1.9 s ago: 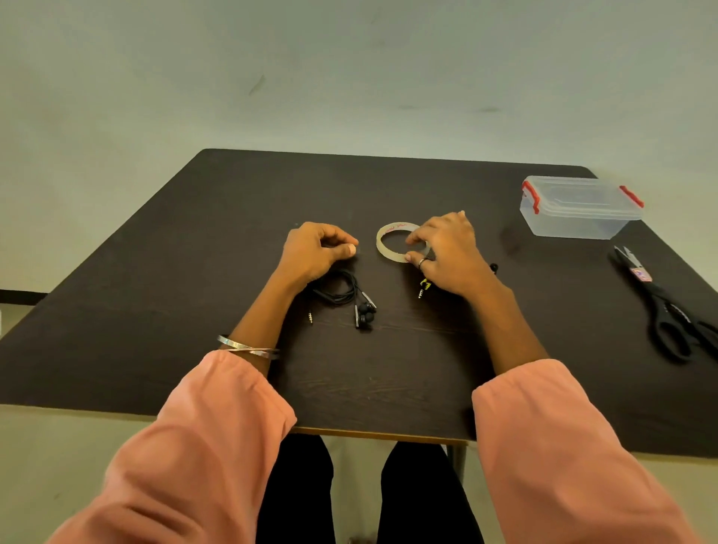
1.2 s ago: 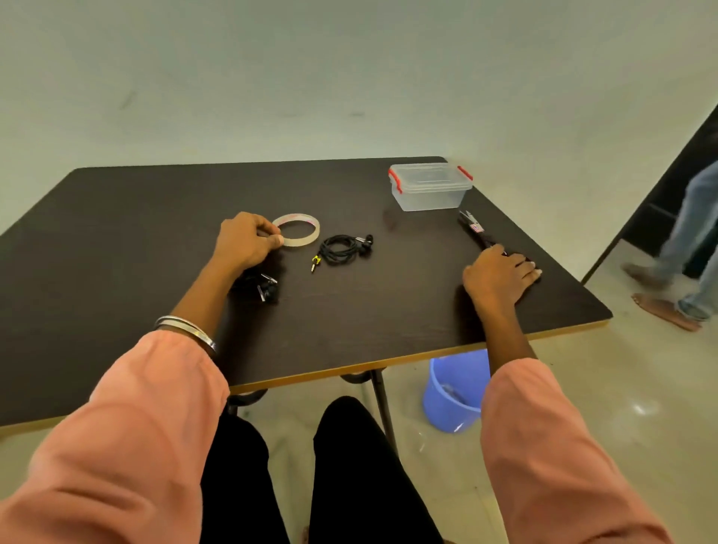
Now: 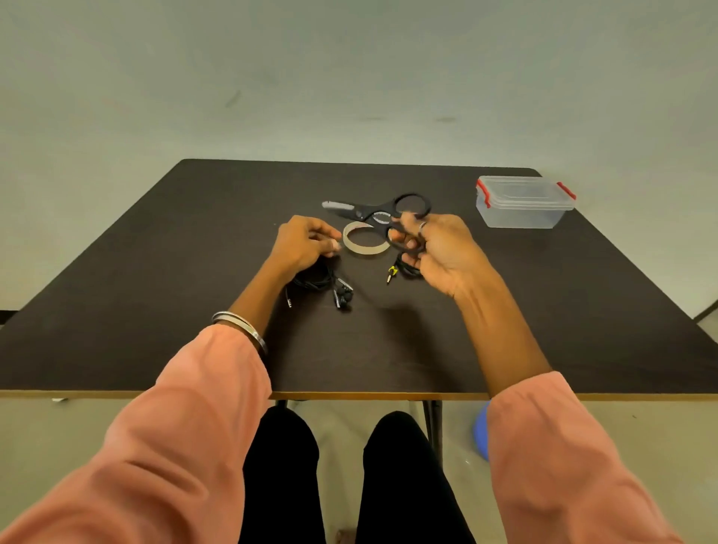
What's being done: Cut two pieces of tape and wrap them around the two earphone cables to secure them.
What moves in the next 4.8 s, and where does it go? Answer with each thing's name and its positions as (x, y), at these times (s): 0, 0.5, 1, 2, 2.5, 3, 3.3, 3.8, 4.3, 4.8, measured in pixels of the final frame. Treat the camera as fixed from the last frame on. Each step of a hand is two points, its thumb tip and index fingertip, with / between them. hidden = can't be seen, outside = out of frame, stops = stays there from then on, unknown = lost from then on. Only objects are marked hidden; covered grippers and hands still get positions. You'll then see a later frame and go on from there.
black-handled scissors: (379, 215) (359, 207) (371, 202) (377, 231) (391, 227) (322, 222) (331, 219) (341, 228) (362, 218) (368, 204)
left hand: (335, 244)/(338, 238) (331, 243)/(336, 234) (330, 242)/(334, 234) (324, 239)/(326, 232) (319, 236)/(323, 225) (319, 238)/(320, 230) (307, 238)/(304, 225) (299, 236)/(295, 224) (298, 234)/(293, 223) (297, 235)/(292, 218)
right hand: (401, 215)/(395, 221) (382, 246)/(372, 220) (390, 225)/(393, 211) (412, 241)/(405, 205) (431, 230)/(419, 203) (353, 249)/(370, 204) (351, 247)/(396, 204) (369, 240)/(383, 190) (393, 233)/(395, 176) (416, 197)/(409, 171)

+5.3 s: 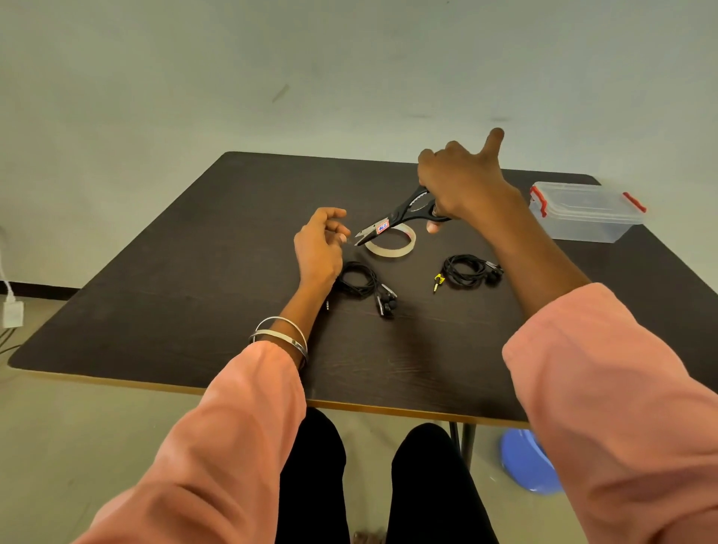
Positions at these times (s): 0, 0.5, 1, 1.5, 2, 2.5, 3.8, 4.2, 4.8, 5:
black-handled scissors: (398, 216) (392, 214) (392, 210) (404, 206) (409, 176) (535, 241) (551, 298) stops
piece of clear tape: hidden hidden hidden hidden (319, 222) (336, 217) (354, 233) (350, 232) (353, 233) (356, 234)
left hand: (327, 239)/(340, 217) (329, 238)/(338, 215) (329, 238)/(336, 213) (316, 235)/(322, 213) (314, 225)/(320, 216) (330, 221)/(339, 221) (350, 238)/(352, 234) (349, 232)/(348, 233) (352, 235)/(344, 225) (353, 237)/(354, 229)
right hand: (447, 197)/(438, 176) (434, 193)/(424, 174) (440, 193)/(429, 179) (428, 222)/(451, 176) (394, 198)/(435, 213) (531, 262)/(559, 277) (357, 240)/(357, 221) (355, 234)/(359, 220) (357, 238)/(357, 224) (360, 236)/(360, 235)

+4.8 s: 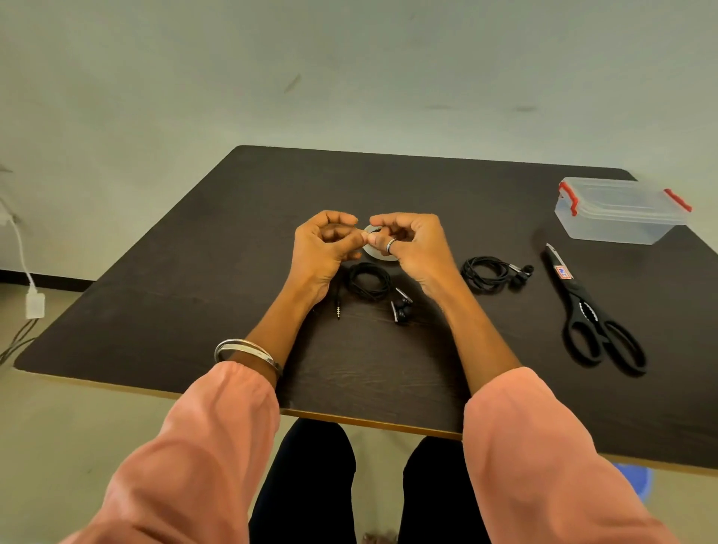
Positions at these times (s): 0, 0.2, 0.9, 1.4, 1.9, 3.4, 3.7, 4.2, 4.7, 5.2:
coiled black earphones with silver plug: (371, 286) (371, 286) (371, 286) (371, 286) (374, 288) (355, 275) (357, 267) (365, 265) stops
piece of clear tape: (366, 233) (369, 234) (375, 245) (377, 237) (378, 238) (356, 238) (357, 236) (360, 239) stops
left hand: (365, 235)/(357, 225) (366, 237)/(367, 229) (369, 248)/(368, 245) (362, 245)/(366, 235) (375, 267)/(367, 256) (352, 243)/(356, 232) (349, 238)/(351, 224) (356, 241)/(353, 212) (357, 238)/(348, 223) (362, 241)/(367, 233)
right hand: (371, 239)/(370, 223) (374, 237)/(374, 235) (382, 248)/(380, 242) (392, 239)/(388, 240) (383, 240)/(377, 240) (363, 253)/(361, 241) (363, 267)/(362, 241) (368, 228)/(364, 233) (364, 249)/(372, 229) (366, 245)/(379, 215)

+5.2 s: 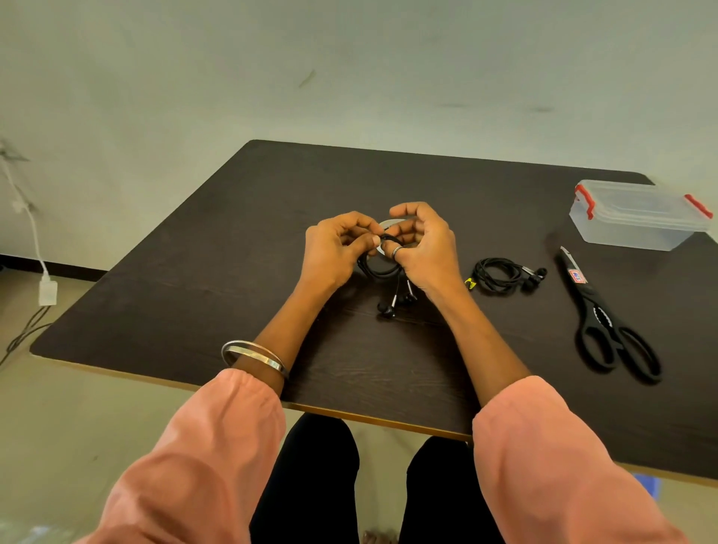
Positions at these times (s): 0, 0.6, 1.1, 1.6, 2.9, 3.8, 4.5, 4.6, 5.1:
coiled black earphones with silver plug: (381, 264) (385, 268) (383, 266) (382, 264) (383, 260) (378, 263) (383, 268) (382, 270) (380, 303)
piece of clear tape: (378, 238) (378, 236) (379, 240) (379, 237) (385, 238) (374, 234) (381, 237) (379, 240) (378, 274)
left hand: (375, 239)/(380, 231) (377, 237)/(377, 240) (375, 239)/(380, 247) (375, 234)/(385, 252) (382, 243)/(384, 233) (370, 229)/(376, 240) (375, 237)/(382, 243) (376, 239)/(383, 248) (333, 215)/(345, 226)
right hand: (379, 243)/(393, 213) (384, 246)/(390, 211) (389, 241)/(388, 197) (391, 237)/(391, 191) (393, 227)/(404, 199) (379, 241)/(384, 180) (387, 238)/(384, 238) (388, 245)/(385, 246) (381, 272)/(383, 278)

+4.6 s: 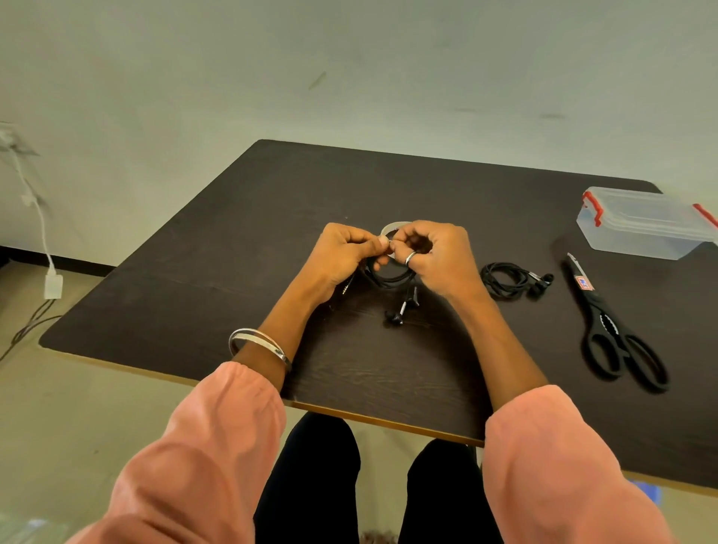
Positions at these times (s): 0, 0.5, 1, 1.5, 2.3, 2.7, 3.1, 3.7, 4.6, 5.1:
black-handled scissors: (606, 321) (606, 321) (606, 321) (606, 321) (606, 321) (606, 321) (606, 321) (606, 321) (588, 301) (473, 247)
roll of clear tape: (399, 239) (399, 239) (406, 241) (404, 240) (429, 247) stops
coiled black earphones with silver plug: (389, 273) (386, 305) stops
piece of clear tape: (387, 242) (385, 276) (388, 282) stops
left hand: (384, 242)/(390, 251) (342, 216)/(353, 227) (369, 244)/(365, 226) (371, 236)/(371, 240) (379, 251)/(379, 250) (380, 257)/(384, 253) (379, 254)/(384, 251) (364, 245)/(368, 248) (374, 250)/(376, 248) (362, 245)/(369, 243)
right hand: (395, 247)/(392, 248) (388, 274)/(390, 281) (415, 241)/(417, 241) (407, 252)/(402, 253) (453, 257)/(445, 256) (553, 286)/(541, 277) (441, 262)/(446, 247) (440, 258)/(437, 262) (602, 344)/(625, 328) (514, 285)/(508, 233)

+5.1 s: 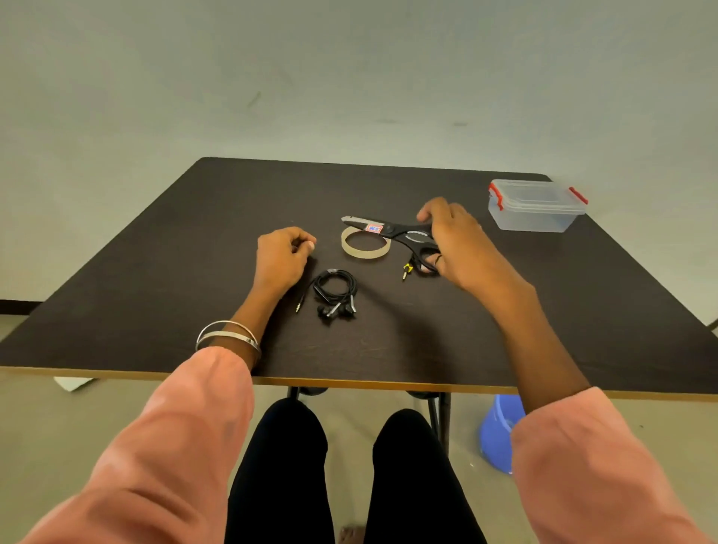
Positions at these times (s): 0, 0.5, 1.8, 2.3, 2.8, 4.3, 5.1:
black-handled scissors: (399, 232) (383, 233) (393, 233) (393, 243) (385, 241) (517, 271) (536, 289)
piece of clear tape: hidden hidden hidden hidden (338, 254) (355, 210) (415, 223)
left hand: (307, 241)/(313, 239) (306, 240)/(313, 238) (298, 238)/(307, 239) (318, 247)/(328, 235) (333, 257)/(339, 240) (349, 211)/(356, 217) (412, 225)/(425, 212)
right hand: (433, 258)/(422, 216) (417, 262)/(396, 207) (406, 269)/(413, 218) (402, 272)/(413, 233) (390, 266)/(404, 229) (514, 292)/(542, 278) (417, 223)/(421, 213)

